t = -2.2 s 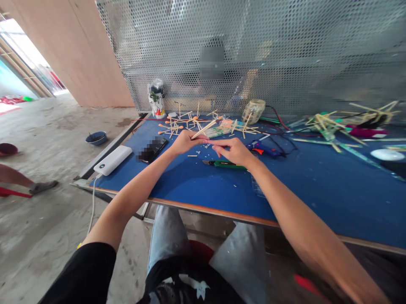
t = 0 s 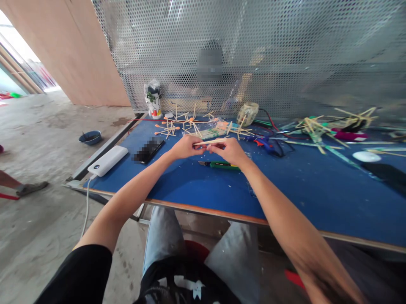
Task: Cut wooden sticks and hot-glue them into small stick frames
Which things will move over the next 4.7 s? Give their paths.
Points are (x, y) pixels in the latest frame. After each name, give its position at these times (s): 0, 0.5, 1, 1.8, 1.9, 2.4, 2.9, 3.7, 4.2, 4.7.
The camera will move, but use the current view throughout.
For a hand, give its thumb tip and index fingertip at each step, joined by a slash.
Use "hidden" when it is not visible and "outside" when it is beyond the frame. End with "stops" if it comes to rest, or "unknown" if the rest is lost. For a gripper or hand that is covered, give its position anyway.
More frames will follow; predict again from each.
long wooden stick: (208, 143) (206, 135) (194, 127) (212, 137) (212, 137) (214, 138) (213, 139) (194, 123) (208, 144) (203, 147)
long wooden stick: (208, 144) (206, 137) (196, 138) (209, 139) (209, 138) (211, 140) (211, 141) (197, 137) (206, 147) (200, 152)
medium-length wooden stick: hidden (216, 145) (224, 147) (227, 160) (226, 159) (226, 158) (235, 145) (231, 148) stops
short wooden stick piece: (229, 158) (229, 158) (229, 158) (228, 158) (228, 157) (226, 157) (230, 139) (223, 147) stops
left hand: (204, 150)/(199, 152) (204, 140)/(203, 140) (200, 134)/(200, 137) (201, 142)/(200, 149) (202, 143)/(200, 149) (203, 144)/(200, 151) (203, 144)/(200, 151) (199, 135)/(200, 137) (195, 149)/(194, 149) (207, 149)/(208, 151)
right hand: (208, 148)/(207, 151) (218, 142)/(215, 144) (224, 144)/(223, 146) (228, 159)/(236, 161) (230, 161)/(235, 162) (227, 161)/(230, 162) (234, 140)/(234, 141) (242, 137)/(237, 136) (236, 152)/(238, 151) (235, 153)/(239, 154)

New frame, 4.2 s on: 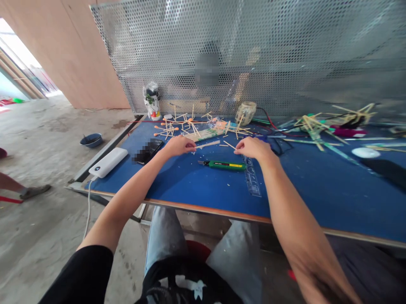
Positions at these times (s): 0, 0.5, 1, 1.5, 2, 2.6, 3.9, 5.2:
clear plastic ruler: (252, 176) (252, 176) (252, 176) (252, 176) (238, 160) (218, 138) (229, 127) (244, 131)
long wooden stick: (206, 144) (200, 147) stops
long wooden stick: (204, 147) (197, 152) stops
medium-length wooden stick: (230, 145) (229, 147) (213, 150) (211, 141) (207, 135) (192, 124) (207, 133) (210, 132)
left hand: (194, 150)/(193, 149) (205, 149)/(207, 151) (206, 149)/(211, 146) (202, 145)/(204, 148) (202, 141)/(204, 144) (197, 130)/(199, 132) (202, 140)/(203, 133) (204, 141)/(203, 134)
right hand: (235, 152)/(236, 150) (234, 153)/(238, 153) (221, 152)/(221, 155) unknown

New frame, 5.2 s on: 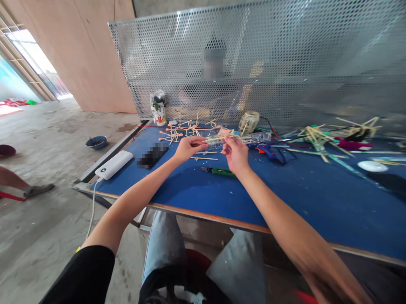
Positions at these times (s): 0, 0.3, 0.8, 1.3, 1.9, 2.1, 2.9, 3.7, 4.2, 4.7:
green utility knife: (221, 171) (221, 171) (221, 171) (221, 171) (221, 171) (221, 171) (207, 160) (208, 171) (207, 171) (211, 175)
clear plastic ruler: (247, 139) (248, 138) (249, 138) (257, 134) (278, 169) stops
medium-length wooden stick: (214, 139) (215, 140) (214, 140) (213, 138) hidden hidden (199, 180) (201, 184) stops
left hand: (208, 147)/(207, 141) (207, 148)/(207, 141) (207, 145)/(207, 144) (204, 139)/(204, 140) (179, 150)/(182, 150) (197, 180)/(198, 182) (200, 179)/(200, 183) (204, 182)/(202, 187) stops
right hand: (224, 136)/(226, 138) (224, 136)/(226, 139) (222, 137)/(224, 139) (223, 138)/(223, 140) (259, 159)/(276, 161) (234, 172)/(234, 166) (225, 175)/(215, 177) (220, 180)/(222, 184) (219, 179)/(223, 182) (227, 185)/(226, 188)

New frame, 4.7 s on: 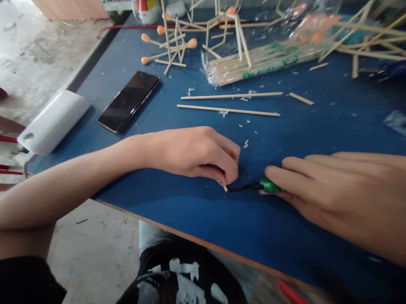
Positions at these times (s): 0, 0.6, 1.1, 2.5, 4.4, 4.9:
green utility knife: (269, 185) (283, 177) (342, 165) hidden hidden outside
medium-length wooden stick: (225, 187) (223, 189) (232, 186) (227, 187) (221, 184) (212, 175)
left hand: (233, 184)/(225, 196) (232, 190)/(225, 195) (231, 183)/(229, 191) (228, 184)/(226, 191) (225, 184)/(223, 188) (222, 183)/(218, 183)
right hand: (285, 183)/(277, 185) (274, 178)/(281, 180) (293, 171)/(314, 176) unknown

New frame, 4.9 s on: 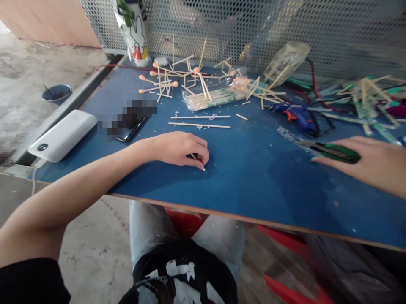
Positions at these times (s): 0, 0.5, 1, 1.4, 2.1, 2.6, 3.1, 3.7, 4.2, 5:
green utility knife: (333, 152) (305, 162) (313, 187) (277, 165) (263, 169) (253, 170) (246, 177) (379, 134) (352, 122) (254, 182)
clear plastic ruler: (304, 144) (288, 181) (279, 186) (259, 173) (253, 168) (241, 164) (235, 167) (321, 126) (226, 146) (231, 148)
medium-length wooden stick: (198, 162) (200, 162) (207, 156) (210, 153) (212, 157) (214, 157) (219, 158) (225, 148) stops
left hand: (204, 168)/(202, 169) (195, 162)/(202, 168) (194, 164)/(208, 167) (203, 161)/(208, 166) (202, 167)/(210, 168) (206, 169)/(214, 170) (209, 176)/(219, 169) (248, 166)/(250, 149) (227, 149)/(204, 151) (214, 170)/(220, 160)
right hand: (314, 156)/(323, 149) (291, 175)/(293, 167) (294, 193)/(281, 178) (265, 176)/(262, 165) (261, 167)/(253, 166) (255, 166)/(238, 166) (249, 171)/(230, 163) (334, 125)/(347, 134) (255, 152)/(248, 129) (252, 172)/(232, 174)

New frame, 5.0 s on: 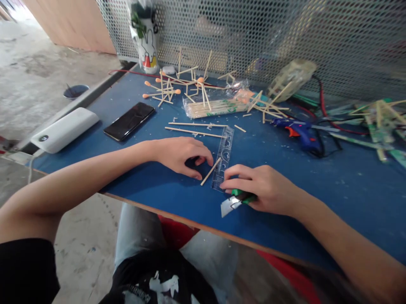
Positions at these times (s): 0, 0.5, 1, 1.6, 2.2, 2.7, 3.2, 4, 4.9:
green utility knife: (242, 197) (245, 176) (254, 155) (247, 150) (244, 159) (267, 168) (254, 190) (246, 197) (257, 181)
clear plastic ruler: (223, 159) (231, 161) (232, 162) (229, 169) (227, 181) (227, 177) stops
medium-length wooden stick: (211, 171) (218, 177) (219, 173) (219, 174) (218, 194) (216, 191) (218, 192) (219, 198) (219, 194)
left hand: (202, 179)/(210, 170) (203, 185)/(218, 168) (215, 195)/(229, 164) (218, 196)/(233, 159) (221, 222)/(228, 179) (217, 212)/(231, 180) (218, 204)/(219, 200) (219, 204)/(220, 203) (200, 215)/(232, 174)
right hand: (242, 186)/(221, 185) (236, 178)/(223, 170) (238, 159)/(238, 136) (235, 154)/(238, 141) (227, 174)/(229, 147) (242, 175)/(248, 161) (239, 199)/(256, 193) (233, 206)/(248, 197) (243, 189)/(246, 182)

